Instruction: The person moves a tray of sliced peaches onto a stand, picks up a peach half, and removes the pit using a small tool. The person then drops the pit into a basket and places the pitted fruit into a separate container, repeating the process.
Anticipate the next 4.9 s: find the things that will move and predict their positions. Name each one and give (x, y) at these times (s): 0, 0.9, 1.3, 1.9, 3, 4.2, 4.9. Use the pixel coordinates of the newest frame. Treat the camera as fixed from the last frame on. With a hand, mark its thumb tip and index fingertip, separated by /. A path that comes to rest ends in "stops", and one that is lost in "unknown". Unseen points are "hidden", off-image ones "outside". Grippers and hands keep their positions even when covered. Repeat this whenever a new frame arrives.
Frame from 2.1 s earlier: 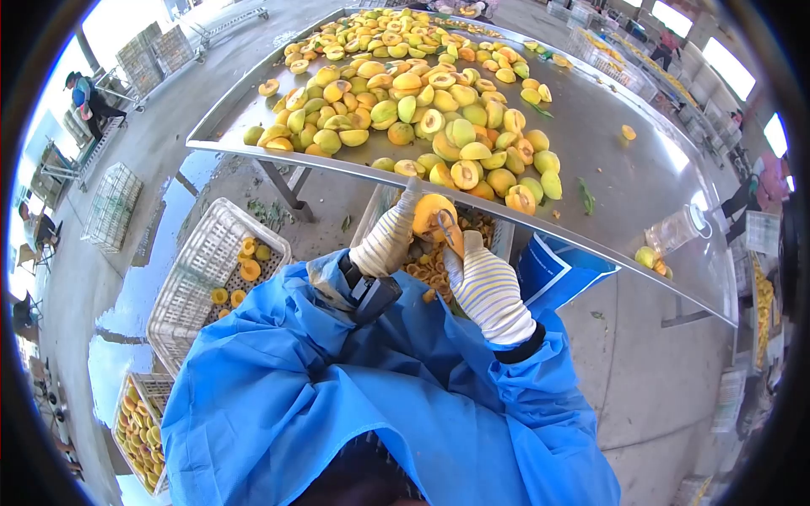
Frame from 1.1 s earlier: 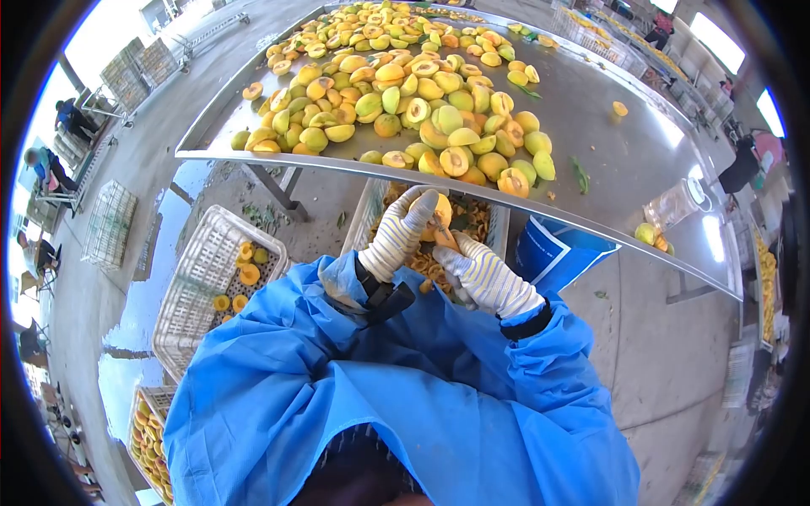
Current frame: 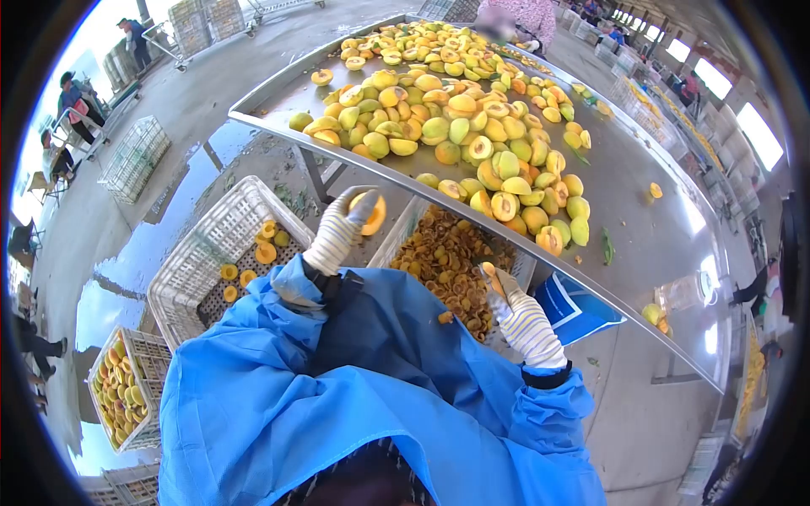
wooden-handled pitting tool: (495, 282) (494, 283) (527, 257) (507, 266) (488, 274) (475, 289) (503, 263)
yellow peach half: (376, 144) (454, 200) (504, 241) (486, 242) (485, 252) (476, 269) (458, 237)
left hand: (372, 196)/(375, 193) (407, 159)/(418, 141) (485, 262)/(513, 235) (462, 207)/(494, 214) (473, 220)/(495, 239) (490, 236)/(493, 261) (448, 197)/(466, 209)
right hand: (489, 297)/(495, 274) (493, 294)/(501, 262) (522, 255)/(517, 244) (495, 273)/(511, 263) (476, 288)/(488, 283) (467, 297)/(476, 296) (500, 274)/(493, 280)

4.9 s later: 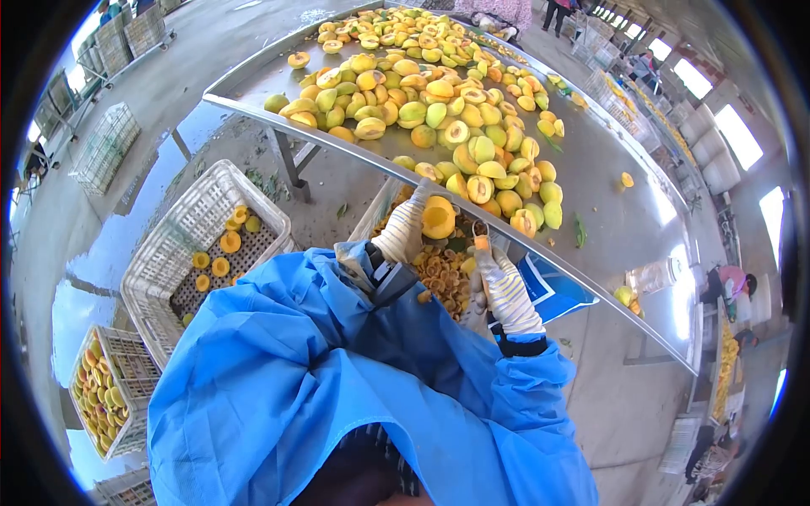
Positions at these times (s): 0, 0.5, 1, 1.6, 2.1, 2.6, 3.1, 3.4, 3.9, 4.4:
wooden-handled pitting tool: (482, 243) (602, 210) (719, 458) hidden hidden hidden hidden (689, 464) (647, 371) (583, 283)
yellow peach half: (437, 218) (405, 221) (415, 225) (415, 228) (414, 227) (418, 230) (412, 228) (416, 228) (321, 206) hidden
left hand: (428, 179)/(444, 191) (404, 183)/(410, 170) (414, 192)/(425, 201) (413, 195)/(426, 208) (413, 196)/(423, 208) (420, 196)/(428, 209) (411, 194)/(421, 206) (413, 191)/(425, 203) (308, 178)/(324, 182) (266, 154)/(258, 134)
right hand: (480, 253)/(472, 260) (657, 230)/(635, 199) unknown

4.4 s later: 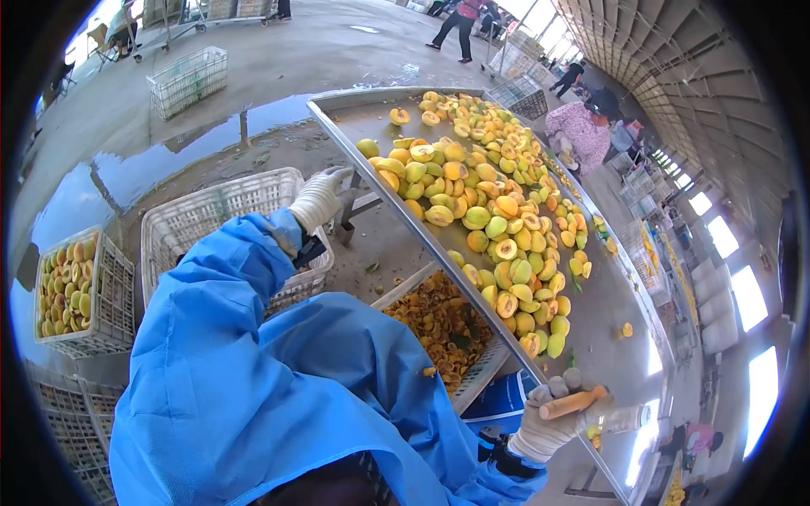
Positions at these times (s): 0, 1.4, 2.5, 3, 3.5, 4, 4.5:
wooden-handled pitting tool: (572, 404) (490, 355) (470, 360) (470, 366) (476, 364) (486, 370) (476, 364)
yellow peach half: hidden (485, 337) (477, 348) (478, 342) (482, 338) (460, 306) hidden
left hand: (349, 194)/(350, 172) (492, 314)/(504, 319) (494, 327)/(489, 339) (490, 322)/(491, 332) (485, 310)/(492, 321) (462, 285)/(465, 282) (393, 201)/(391, 182)
right hand: (611, 403)/(588, 386) (481, 359)/(494, 357) (473, 362)/(456, 373) (478, 357)/(457, 367) (485, 357)/(464, 367) (477, 375)/(495, 358) (467, 370)/(485, 351)

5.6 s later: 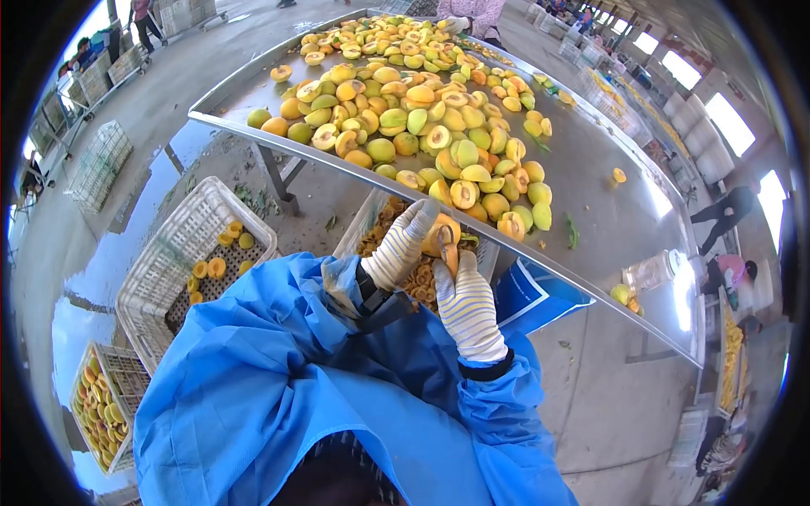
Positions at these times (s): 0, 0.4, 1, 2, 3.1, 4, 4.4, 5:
wooden-handled pitting tool: (449, 256) (434, 269) (433, 269) (439, 267) (457, 274) (461, 282) (449, 278) (452, 267)
yellow peach half: (440, 235) (428, 249) (435, 252) (442, 246) (437, 230) hidden hidden hidden
yellow peach half: (324, 137) (324, 137) (324, 137) (324, 137) (324, 137) (324, 137) (323, 132) (377, 157)
left hand: (430, 204)/(445, 207) (424, 202)/(440, 231) (446, 224)/(447, 238) (443, 222)/(454, 230) (419, 193)/(449, 212) (286, 196)/(279, 192) (325, 133)/(320, 115) (380, 148)/(373, 142)
right hand: (438, 267)/(453, 265) (426, 281)/(440, 275) (419, 282)/(423, 285) (432, 267)/(426, 289) (472, 260)/(445, 279) (448, 289)/(467, 287) (436, 286)/(452, 280) (442, 272)/(455, 268)

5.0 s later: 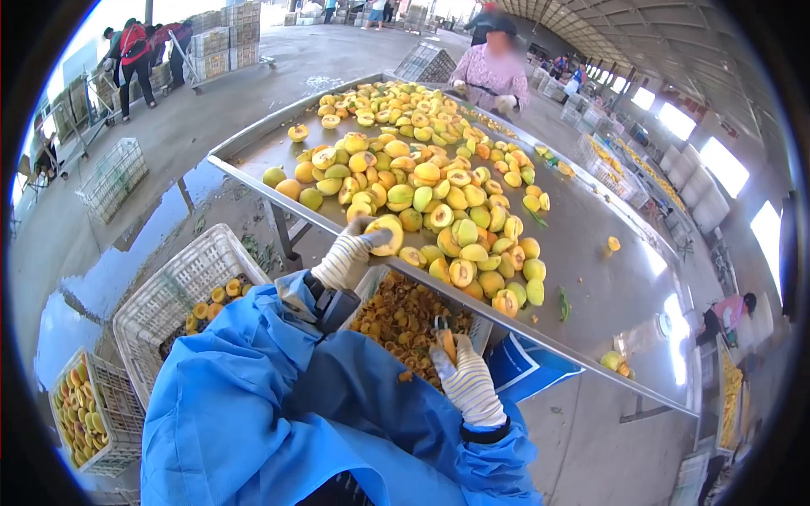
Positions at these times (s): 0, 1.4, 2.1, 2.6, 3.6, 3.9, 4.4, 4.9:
wooden-handled pitting tool: (447, 343) (430, 341) (437, 336) (435, 340) (430, 347) (434, 346) (431, 351) (429, 361)
yellow peach half: (383, 235) (435, 319) (436, 318) (434, 319) (436, 326) (438, 330) (434, 332) (434, 335)
left hand: (388, 229)/(381, 219) (435, 290)/(444, 299) (435, 291)/(445, 296) (430, 294)/(440, 293) (439, 302)/(444, 307) (447, 306)/(452, 317) (446, 303)/(451, 315) (451, 314)/(451, 326)
right hand: (437, 347)/(449, 343) (419, 350)/(422, 340) (422, 347)/(432, 335) (424, 345)/(439, 337) (416, 355)/(420, 349) (429, 354)/(427, 367) (425, 351)/(420, 367) (435, 349)/(422, 366)

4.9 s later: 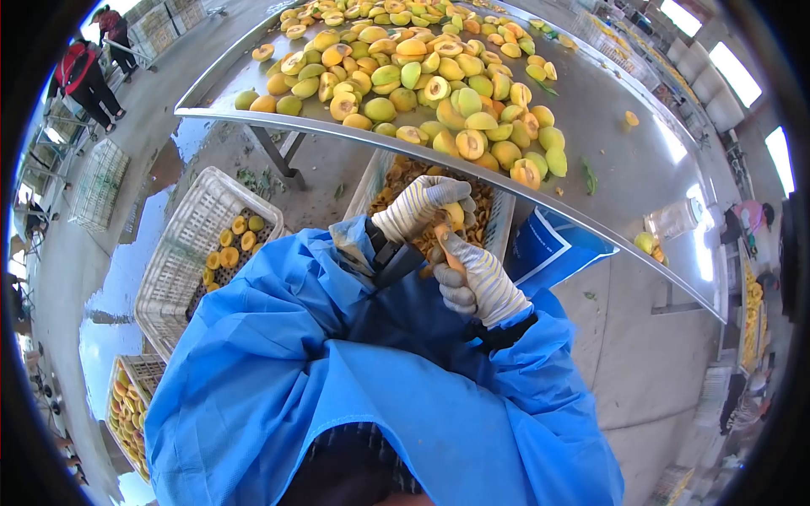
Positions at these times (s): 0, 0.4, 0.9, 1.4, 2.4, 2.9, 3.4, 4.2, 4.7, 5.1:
wooden-handled pitting tool: (448, 247) (448, 243) (453, 227) (480, 218) (432, 191) (439, 172) (436, 191) (434, 193) (426, 203) (424, 202)
yellow peach half: (449, 216) (446, 208) (465, 178) (455, 177) hidden hidden hidden hidden hidden hidden
yellow peach half: (343, 105) (343, 105) (343, 105) (343, 105) (343, 105) (387, 120) (421, 167) (420, 172) stops
left hand: (464, 188)/(468, 203) (459, 171)/(471, 184) (467, 141)/(482, 158) (452, 132)/(468, 147) (327, 110)/(312, 106) (391, 115)/(381, 106) (397, 132)/(432, 146) (401, 138)/(427, 151) (409, 139)/(429, 164) (407, 137)/(429, 163)
right hand: (452, 231)/(441, 255) (448, 225)/(440, 249) (467, 210)/(448, 230) (483, 203)/(465, 221) (426, 205)/(438, 161) (431, 192)/(441, 164) (432, 205)/(443, 188) (429, 209)/(435, 206) (417, 214)/(424, 216) (418, 213)/(413, 221)

